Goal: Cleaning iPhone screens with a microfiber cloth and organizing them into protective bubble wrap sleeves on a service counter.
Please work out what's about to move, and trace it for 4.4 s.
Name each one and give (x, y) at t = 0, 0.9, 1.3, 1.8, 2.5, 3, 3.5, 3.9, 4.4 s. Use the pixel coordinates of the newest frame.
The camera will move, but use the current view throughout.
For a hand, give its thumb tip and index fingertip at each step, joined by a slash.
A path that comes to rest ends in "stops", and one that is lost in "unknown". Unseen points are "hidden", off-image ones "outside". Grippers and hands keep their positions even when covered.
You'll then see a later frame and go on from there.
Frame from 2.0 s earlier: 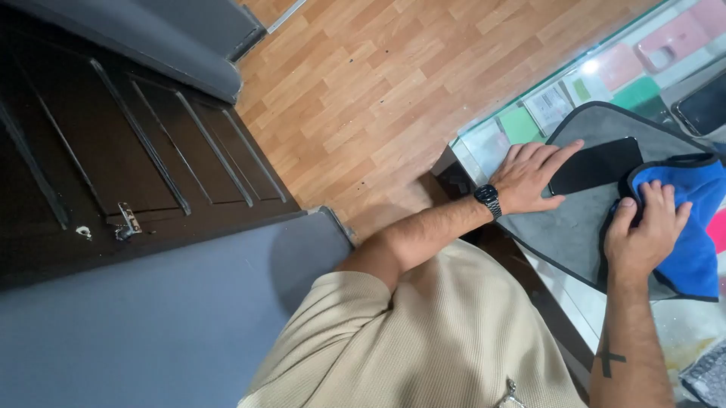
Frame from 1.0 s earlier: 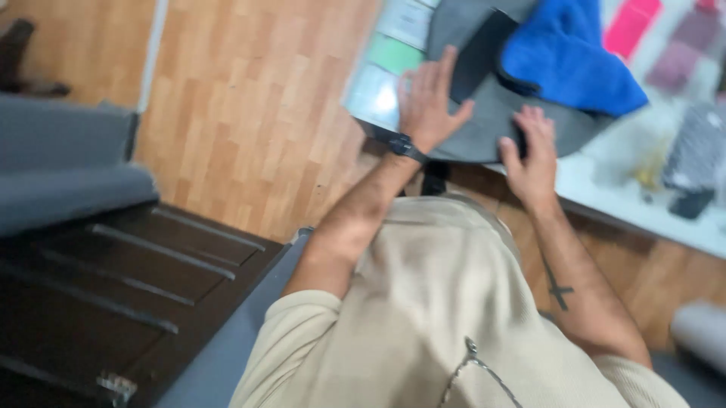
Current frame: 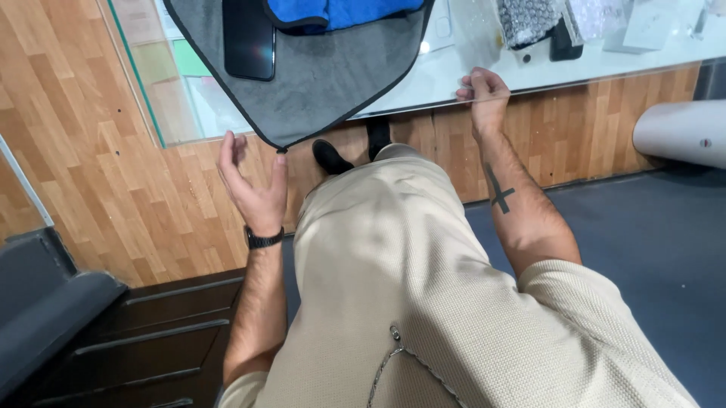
clear bubble wrap sleeve: (476, 40) (393, 123) (327, 184) (212, 206) (218, 190) (236, 163) (205, 137) (177, 147) (178, 141)
left hand: (278, 155)/(228, 136) (367, 190)/(356, 167) (318, 228)/(299, 155) (163, 239)/(168, 215) (172, 197)/(170, 194) (199, 170)/(221, 178) (203, 149)/(208, 158) (199, 156)/(187, 153) (178, 152)/(167, 131)
right hand: (476, 75)/(471, 72) (419, 150)/(420, 152) (362, 205)/(367, 207) (288, 223)/(288, 205) (271, 165)/(260, 154) (281, 141)/(276, 132) (239, 111)/(211, 62) (192, 148)/(188, 136) (196, 135)/(187, 121)

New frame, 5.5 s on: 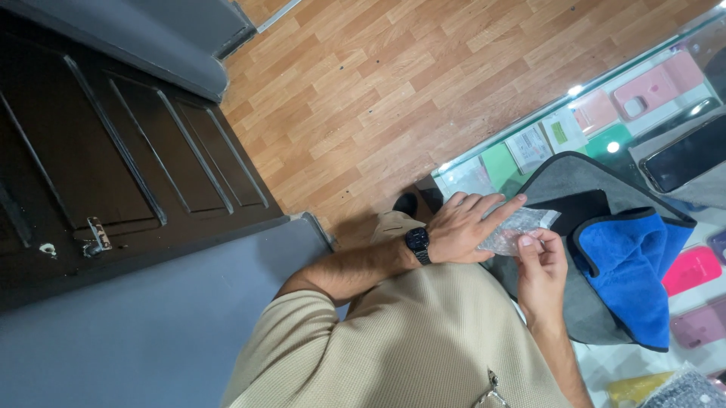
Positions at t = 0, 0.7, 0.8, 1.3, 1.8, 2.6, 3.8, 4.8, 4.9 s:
black iPhone: (569, 211) (569, 211) (569, 211) (569, 211) (569, 211) (569, 211) (562, 213) (589, 258) (584, 256)
gray and blue microfiber cloth: (601, 252) (601, 252) (601, 252) (601, 252) (579, 246) (578, 251) (590, 252) stops
clear bubble wrap sleeve: (516, 230) (488, 259) (489, 260) (473, 245) (478, 229) (476, 229) (478, 231) (500, 241) (500, 243)
left hand: (492, 253)/(524, 200) (450, 287)/(512, 238) (455, 292)/(515, 239) (467, 273)/(503, 214) (475, 257)/(500, 211) (477, 255)/(497, 206) (476, 258)/(496, 218) (500, 267)/(521, 226) (500, 271)/(522, 232)
right hand: (524, 233)/(531, 232) (486, 272)/(486, 275) (488, 275)/(489, 279) (531, 260)/(538, 252) (628, 238)/(630, 224) (616, 208)/(639, 193) (565, 242)/(581, 200) (611, 285)/(614, 282) (608, 286)/(612, 276)

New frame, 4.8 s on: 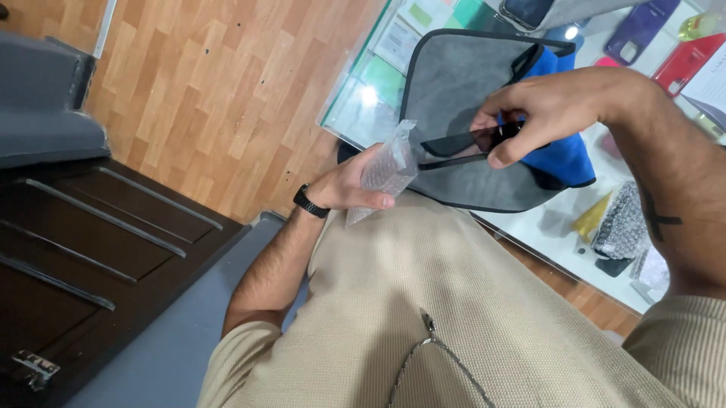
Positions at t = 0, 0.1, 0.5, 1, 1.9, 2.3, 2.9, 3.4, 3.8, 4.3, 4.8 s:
black iPhone: (471, 143) (463, 144) (426, 159) (404, 172) (374, 177) (380, 161) (378, 188) (402, 165) (434, 153) (465, 104) (497, 102)
gray and blue microfiber cloth: (493, 119) (493, 119) (493, 119) (493, 119) (493, 119) (493, 119) (493, 119) (493, 119) (493, 119) (503, 119) (532, 122)
clear bubble wrap sleeve: (386, 170) (388, 173) (382, 185) (377, 197) (341, 218) (355, 188) (355, 202) (392, 167) (440, 149) (474, 106) (509, 100)
left hand: (391, 199)/(404, 141) (394, 202)/(408, 147) (403, 215)/(405, 158) (410, 212)/(414, 152) (417, 182)/(416, 188) (411, 160)/(418, 159) (420, 152)/(429, 153) (420, 159)/(438, 158) (428, 130)/(459, 147) (486, 91)/(468, 67) (505, 124)/(501, 72)
right hand: (495, 162)/(500, 156) (489, 166)/(494, 151) (448, 187)/(451, 140) (419, 190)/(402, 130) (384, 191)/(349, 112) (392, 156)/(400, 83) (397, 170)/(401, 105) (424, 135)/(425, 100) (479, 111)/(467, 84) (486, 134)/(512, 106) (663, 124)/(668, 97)

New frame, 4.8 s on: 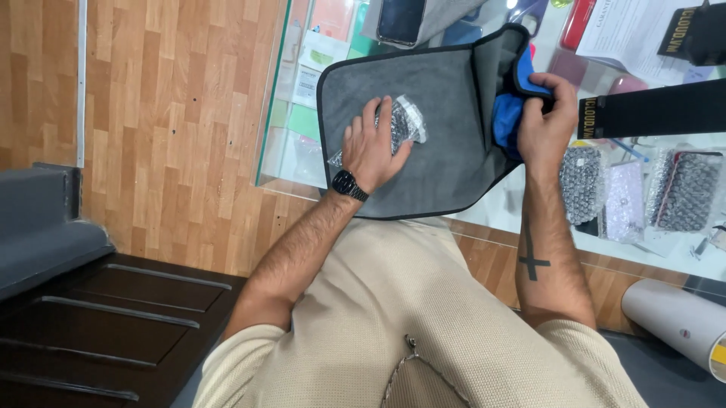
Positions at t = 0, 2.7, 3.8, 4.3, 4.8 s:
black iPhone: (386, 129) (375, 107) stops
gray and blue microfiber cloth: (442, 127) (414, 148) (440, 131) (454, 128) (461, 126)
clear bubble wrap sleeve: (386, 129) (378, 109) stops
graphite iPhone Pro: hidden (424, 88) (405, 170) (398, 174) (408, 185)
left hand: (410, 140)/(387, 98) (341, 203)/(332, 189) (389, 199)/(377, 153) (380, 202)/(373, 158) (392, 215)/(385, 176)
right hand: (541, 103)/(534, 79) (427, 115)/(390, 58) (481, 119)/(501, 96) (518, 106)/(538, 84) (587, 104)/(600, 81)

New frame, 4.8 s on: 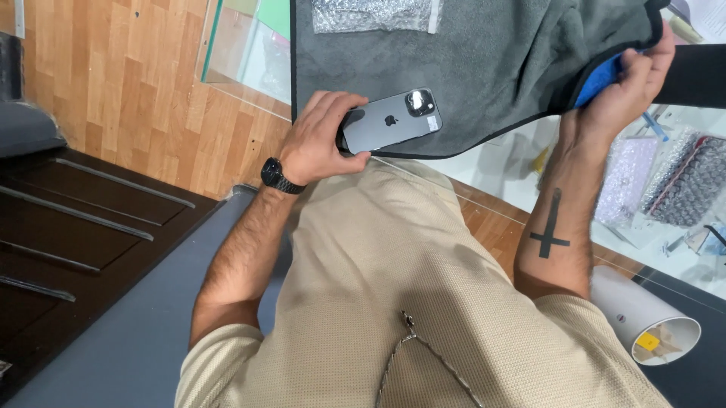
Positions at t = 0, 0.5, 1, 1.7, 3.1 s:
gray and blue microfiber cloth: (471, 57) (474, 60) (453, 55) stops
graphite iPhone Pro: (390, 120) (378, 90) (378, 93) (376, 99) (372, 95)
small yellowish spray bottle: hidden hidden hidden outside (492, 77)
left hand: (364, 154)/(364, 102) (359, 113)/(348, 82) (350, 131)/(349, 70) (352, 135)/(335, 82) (277, 223)/(268, 224)
right hand: (630, 57)/(660, 26) (645, 60)/(615, 73) (653, 23)/(667, 10) outside (495, 79)/(477, 51)

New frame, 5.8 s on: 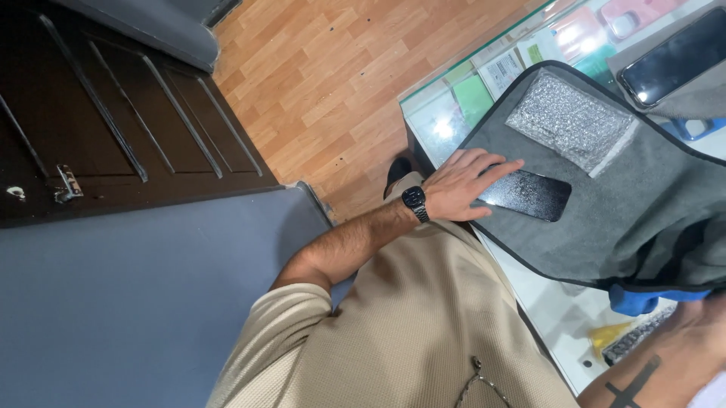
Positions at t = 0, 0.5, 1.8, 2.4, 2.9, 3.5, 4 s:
gray and blue microfiber cloth: (601, 193) (580, 192) (574, 175) (572, 173) (567, 177) (569, 180) (574, 177)
graphite iPhone Pro: (523, 193) (522, 196) (495, 180) (516, 185) (488, 197) (501, 188) (513, 187)
left hand: (489, 210)/(520, 164) (484, 207)/(512, 156) (485, 199)/(512, 152) (485, 199)/(509, 152) (485, 204)/(509, 163) stops
right hand: outside (642, 225)/(645, 216) (515, 200)/(512, 191) (548, 194)/(552, 180) (512, 195)/(514, 178) (528, 188)/(531, 171) (542, 189)/(544, 174)

